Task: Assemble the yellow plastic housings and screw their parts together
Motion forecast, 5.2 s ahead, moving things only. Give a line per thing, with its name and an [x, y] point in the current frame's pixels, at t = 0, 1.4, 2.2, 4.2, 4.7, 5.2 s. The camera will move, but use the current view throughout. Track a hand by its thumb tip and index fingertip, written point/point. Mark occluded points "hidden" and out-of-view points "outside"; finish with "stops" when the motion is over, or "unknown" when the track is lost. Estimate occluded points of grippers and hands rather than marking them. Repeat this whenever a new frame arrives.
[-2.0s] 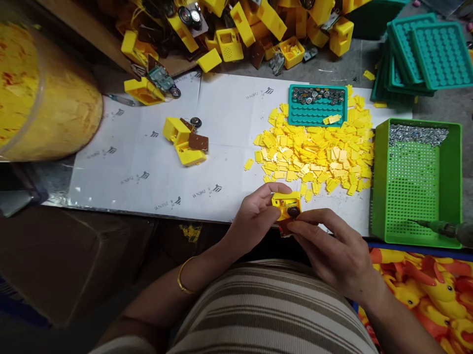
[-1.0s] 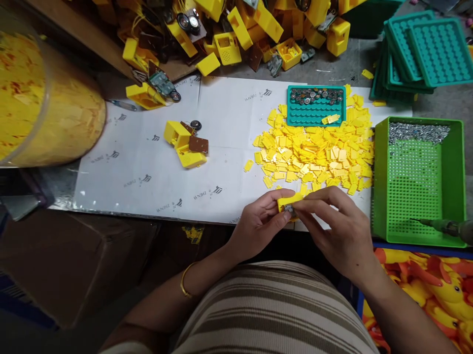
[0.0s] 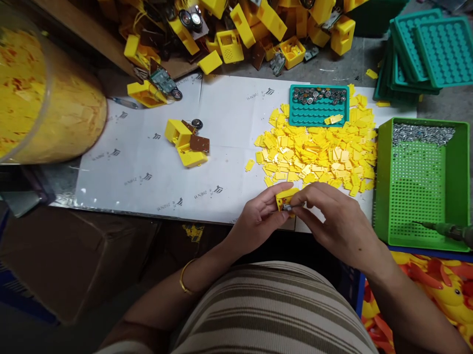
yellow plastic housing with circuit board: [287, 202] [328, 207] [353, 211] [359, 212] [354, 210] [327, 202]
gray electric screwdriver: [457, 233] outside outside outside outside outside
left hand: [293, 214]/[293, 186] [334, 203]/[329, 192] [366, 212]/[349, 201] [370, 216]/[368, 215] [354, 195]/[354, 200] [335, 214]/[337, 189]
right hand: [299, 209]/[293, 209] outside outside outside outside unknown

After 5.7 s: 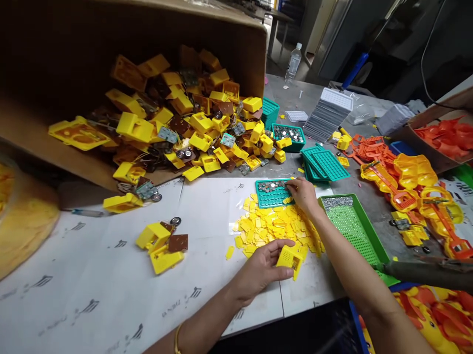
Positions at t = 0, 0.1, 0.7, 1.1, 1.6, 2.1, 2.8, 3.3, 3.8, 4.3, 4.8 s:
yellow plastic housing with circuit board: [290, 261] [290, 261] [287, 259] [287, 258] [267, 235] [264, 231] [265, 233] [269, 238] [265, 241] [264, 238] [274, 246]
left hand: [298, 275]/[295, 246] [298, 275]/[294, 246] [296, 271]/[292, 244] [295, 270]/[291, 244] [270, 233]/[267, 224] [270, 232]/[269, 221] [273, 234]/[272, 225] [272, 234]/[275, 228] [270, 232]/[270, 230] [269, 232]/[269, 226] [279, 245]/[279, 234]
right hand: [289, 186]/[284, 185] [289, 187]/[285, 186] [288, 189]/[285, 188] [286, 189]/[280, 189] [282, 198]/[281, 198] [274, 230]/[270, 233] [274, 233]/[272, 239] [280, 229]/[274, 233] [277, 236]/[274, 229] [273, 236]/[270, 238] [277, 250]/[272, 233]

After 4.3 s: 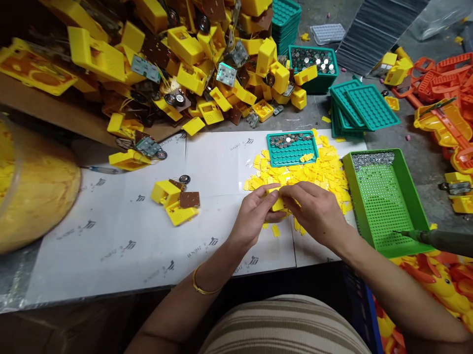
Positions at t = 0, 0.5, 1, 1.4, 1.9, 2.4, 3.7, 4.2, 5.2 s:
yellow plastic housing with circuit board: [276, 198] [287, 206] [287, 198] [295, 213] [276, 223] [303, 235] [330, 237] [341, 237] [342, 235]
gray electric screwdriver: [448, 241] [448, 241] [448, 241] [448, 241] [448, 241] [448, 241] outside outside outside
small flat yellow battery cover: hidden hidden hidden hidden [310, 236] [328, 256] [331, 236] [343, 236] [343, 235]
left hand: [282, 191]/[282, 185] [292, 206]/[293, 194] [283, 192]/[290, 188] [297, 217]/[294, 202] [283, 227]/[273, 208] [294, 226]/[301, 220] [340, 236]/[329, 225] [349, 234]/[341, 227] [352, 234]/[347, 226]
right hand: [287, 196]/[283, 198] [290, 211]/[285, 193] [296, 209]/[298, 196] [308, 222]/[307, 213] [313, 250]/[307, 245] [330, 261]/[329, 261] [471, 212]/outside [469, 176]/outside outside

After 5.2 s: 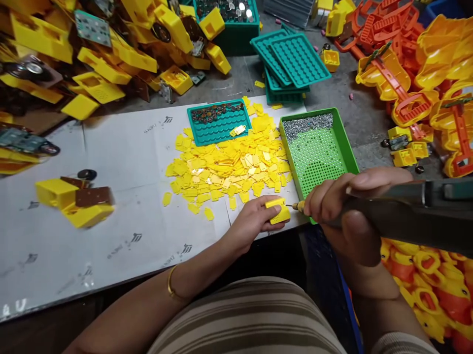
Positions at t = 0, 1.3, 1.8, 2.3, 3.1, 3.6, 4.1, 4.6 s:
yellow plastic housing with circuit board: [277, 210] [100, 322] hidden hidden hidden hidden hidden hidden
yellow plastic housing with wired board and speaker: [89, 213] [89, 213] [88, 213] outside outside outside [198, 231] [216, 228]
yellow plastic housing with wired board and speaker: [56, 193] [56, 193] [56, 193] [85, 206] [114, 227] [109, 229] [120, 222] [120, 222]
gray electric screwdriver: [403, 211] hidden hidden hidden hidden hidden [356, 214] [356, 214]
small flat yellow battery cover: [279, 209] [99, 321] hidden hidden hidden hidden hidden hidden
left hand: [284, 208]/[285, 200] [128, 317]/[123, 312] [99, 218]/[70, 202] outside outside unknown

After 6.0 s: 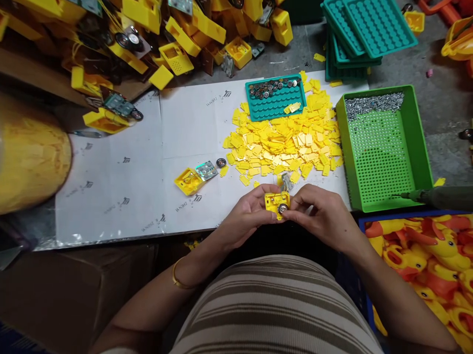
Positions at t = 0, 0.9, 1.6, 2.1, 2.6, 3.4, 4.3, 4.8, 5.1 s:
yellow plastic housing with wired board and speaker: [277, 205] [274, 198] [275, 206] [273, 209] [279, 202] [272, 202] [276, 222] [272, 206] [269, 206]
left hand: [284, 218]/[282, 193] [280, 212]/[280, 185] [277, 205]/[281, 191] [267, 197]/[280, 189] [276, 196]/[284, 186] [285, 211]/[281, 191] [291, 217]/[292, 218] [278, 207]/[285, 195] [274, 196]/[281, 191]
right hand: [285, 213]/[294, 216] [285, 210]/[281, 200] [303, 191]/[301, 195] [301, 194]/[295, 189] [287, 209]/[284, 205] [291, 208]/[286, 211] [301, 191]/[291, 188] [289, 212]/[276, 204] [294, 218]/[275, 223]

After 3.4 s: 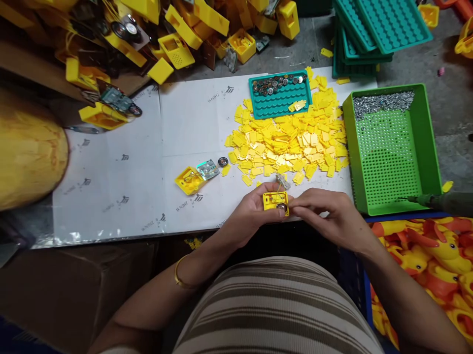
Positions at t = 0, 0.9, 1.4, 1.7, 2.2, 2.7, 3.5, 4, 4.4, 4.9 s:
yellow plastic housing with wired board and speaker: [276, 204] [279, 224] [275, 207] [273, 207] [272, 203] [274, 203] [270, 208] [267, 208] stops
left hand: [290, 213]/[284, 192] [296, 220]/[296, 220] [282, 209]/[288, 196] [278, 197]/[285, 193] [281, 211]/[284, 188] [275, 202]/[284, 187] [275, 215]/[283, 198] [273, 209]/[281, 194] [274, 210]/[281, 195] [276, 204]/[279, 192]
right hand: [296, 210]/[290, 213] [307, 193]/[296, 190] [293, 214]/[280, 206] [298, 220]/[279, 225] [292, 225]/[282, 216] [295, 232]/[279, 225] [284, 240]/[262, 234] [283, 230]/[271, 227] [280, 230]/[268, 228] [279, 233]/[265, 232]

